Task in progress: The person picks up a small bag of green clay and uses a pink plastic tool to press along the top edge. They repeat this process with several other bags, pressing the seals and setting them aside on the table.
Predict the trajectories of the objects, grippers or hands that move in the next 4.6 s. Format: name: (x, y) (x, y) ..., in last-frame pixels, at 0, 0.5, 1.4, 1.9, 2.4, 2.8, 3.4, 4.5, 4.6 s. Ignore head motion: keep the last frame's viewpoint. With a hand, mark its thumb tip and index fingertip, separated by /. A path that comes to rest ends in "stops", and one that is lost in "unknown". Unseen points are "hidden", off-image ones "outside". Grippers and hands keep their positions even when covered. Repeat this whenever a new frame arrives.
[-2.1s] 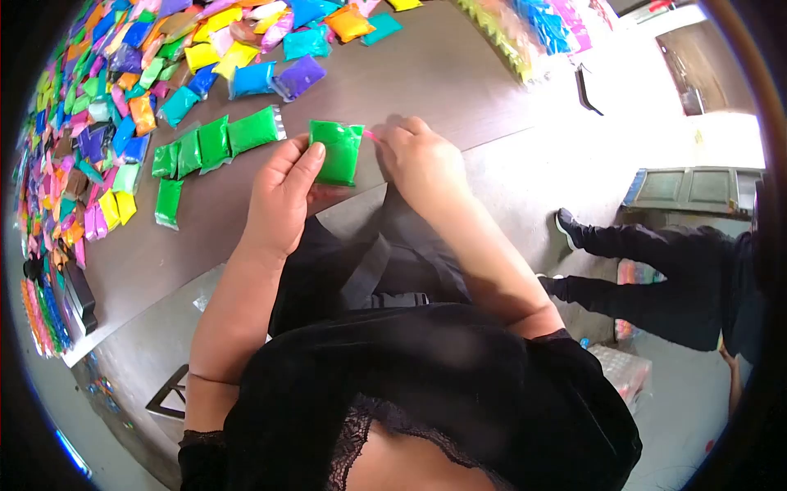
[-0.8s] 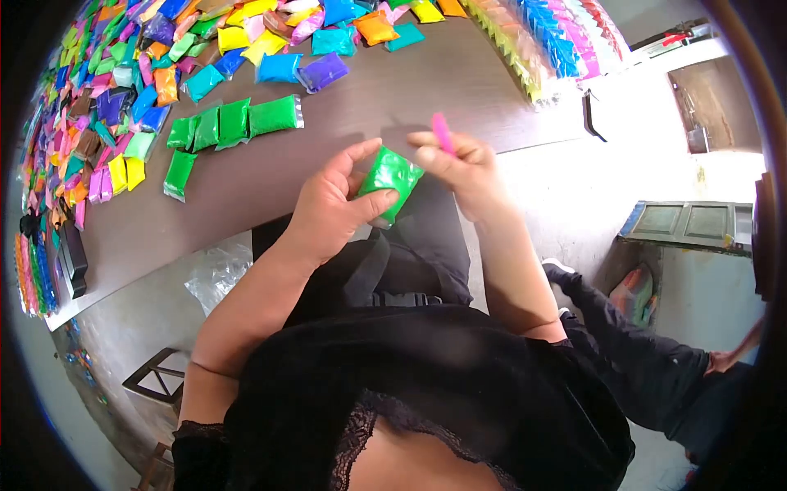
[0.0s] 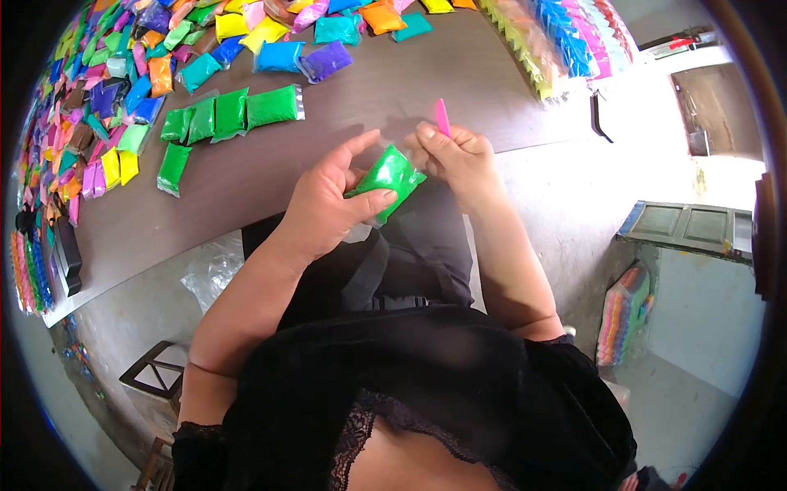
small bag of green clay: (387, 182) (383, 163) (364, 143) (383, 166) (382, 170) (379, 142) (378, 144) (361, 142) (363, 141)
pink plastic tool: (443, 120) (425, 134) (413, 134) (423, 139) (427, 138) (438, 128) (437, 122) (444, 118) (425, 127)
left hand: (390, 200)/(378, 138) (369, 162)/(369, 141) (366, 148)/(373, 139) (382, 159)/(384, 147) (388, 156)/(391, 149) (381, 148)/(386, 137) (369, 139)/(381, 142) (373, 166)/(365, 113) (375, 167)/(368, 113)
right hand: (414, 132)/(406, 145) (397, 157)/(396, 146) (388, 150)/(388, 143) (401, 156)/(399, 156) (402, 154)/(402, 155) (416, 139)/(413, 138) (422, 137)/(415, 141) (426, 124)/(422, 140) (404, 134)/(400, 142)

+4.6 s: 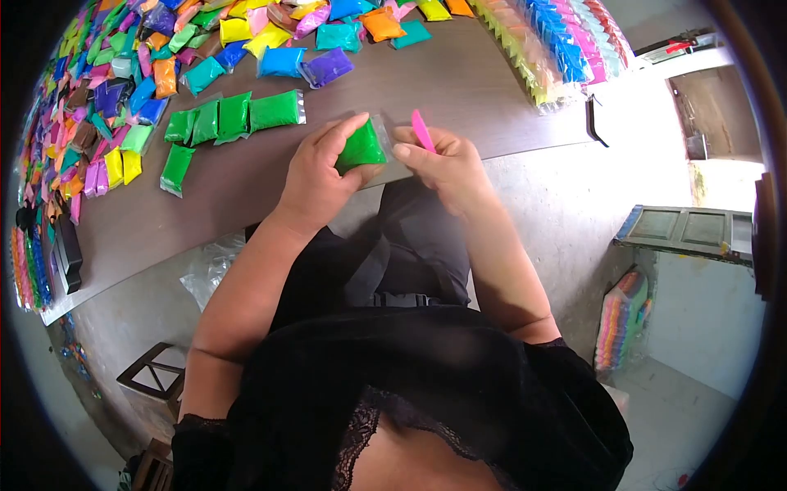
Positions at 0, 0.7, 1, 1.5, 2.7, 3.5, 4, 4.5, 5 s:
pink plastic tool: (422, 131) (402, 140) (396, 147) (407, 139) (382, 185) (397, 157) (387, 153) (384, 146) (381, 144)
left hand: (374, 171)/(368, 118) (372, 172)/(361, 121) (369, 173)/(359, 121) (375, 176)/(365, 124) (369, 178)/(379, 145) (371, 177)/(375, 156) stops
right hand: (402, 138)/(398, 146) (382, 154)/(380, 136) (382, 159)/(380, 136) (388, 151)/(385, 149) (388, 187)/(378, 155) (411, 162)/(415, 157) (399, 153)/(403, 149) (403, 149)/(406, 145) (389, 148)/(398, 145)

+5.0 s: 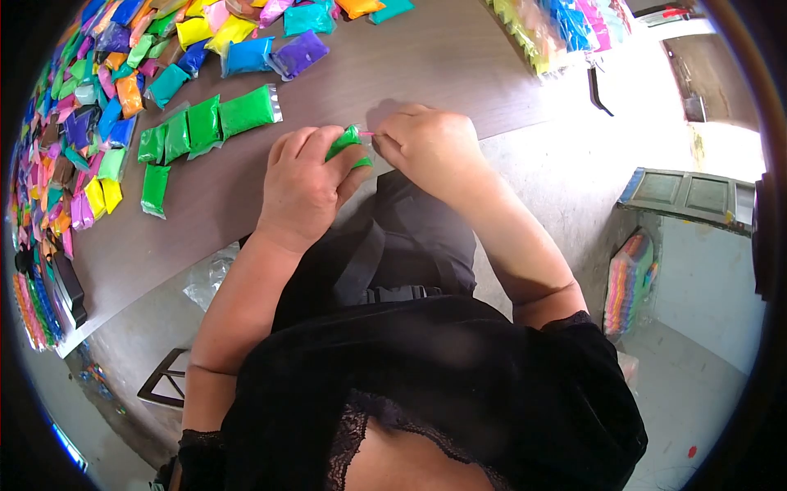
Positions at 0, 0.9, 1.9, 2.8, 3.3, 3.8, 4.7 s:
pink plastic tool: (368, 134) hidden (357, 129) (365, 136) (372, 148) (370, 160) (364, 139)
right hand: (377, 138)/(387, 133) (402, 127)/(405, 125) (361, 129)/(376, 130) (392, 137)/(382, 130) (398, 142)/(387, 139) (387, 147)/(379, 149) (386, 140)/(381, 134)

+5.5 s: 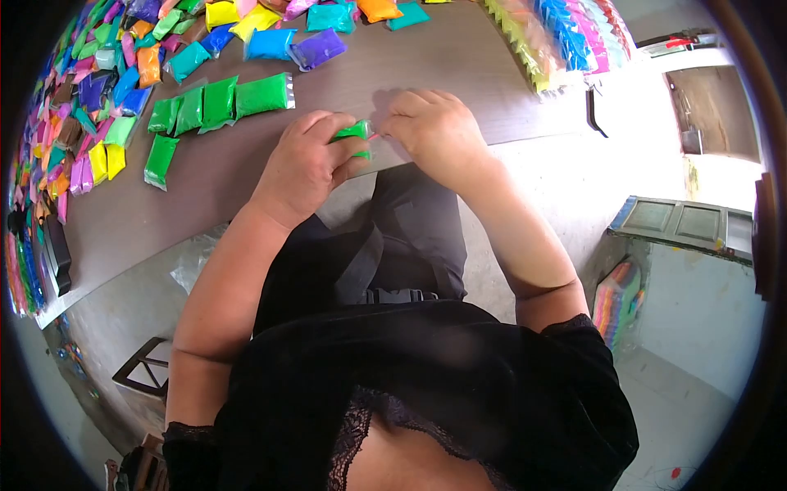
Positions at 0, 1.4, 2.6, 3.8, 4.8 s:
pink plastic tool: (374, 135) (365, 124) stops
right hand: (397, 134)/(387, 129) (374, 131)/(383, 133) (373, 138)/(372, 129) (368, 128)/(371, 126) (371, 131)/(373, 130)

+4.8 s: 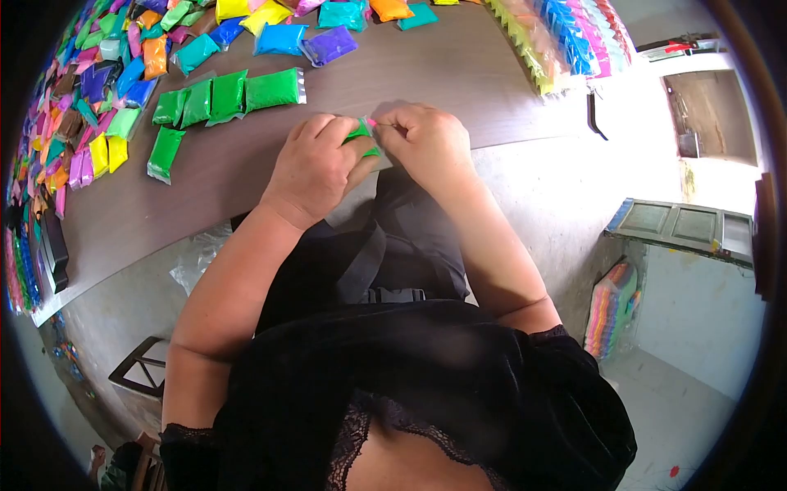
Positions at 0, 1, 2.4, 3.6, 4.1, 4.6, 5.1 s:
small bag of green clay: (363, 134) (363, 134) (365, 137) (367, 143) (368, 140) (369, 141) (399, 143)
pink plastic tool: (373, 123) (371, 123) (462, 104) (523, 136) (488, 108) (602, 189) (489, 122)
left hand: (367, 162)/(367, 143) (372, 163)/(367, 145) (367, 159)/(367, 145) (368, 161)/(371, 143) (367, 160)/(373, 142) (372, 157)/(372, 140) (356, 119)/(394, 122)
right hand: (383, 128)/(384, 127) (382, 126)/(383, 126) (469, 110)/(474, 118) (529, 152)/(531, 141) (498, 123)/(496, 112) (596, 192)/(600, 187) (465, 140)/(471, 109)

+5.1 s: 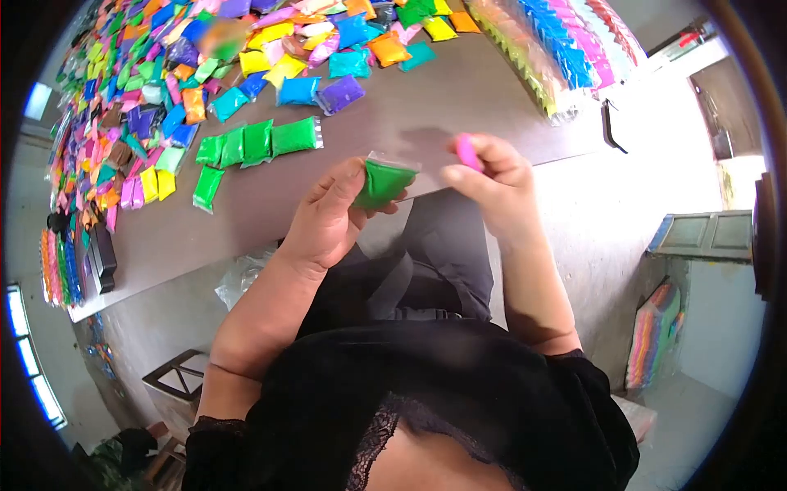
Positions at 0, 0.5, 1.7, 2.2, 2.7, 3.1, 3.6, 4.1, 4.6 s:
small bag of green clay: (386, 180) (333, 191) (352, 187) (357, 185) (354, 179) stops
pink plastic tool: (467, 153) (375, 170) (413, 154) (372, 152) (380, 165) stops
left hand: (345, 164)/(384, 163) (353, 202)/(355, 170) (361, 209)/(352, 162) (357, 202)/(353, 178) (358, 202)/(359, 186) (357, 203)/(358, 185) unknown
right hand: (445, 173)/(449, 144) (359, 185)/(363, 168) (424, 161)/(423, 163) (388, 155)/(384, 148) (391, 168)/(391, 164) stops

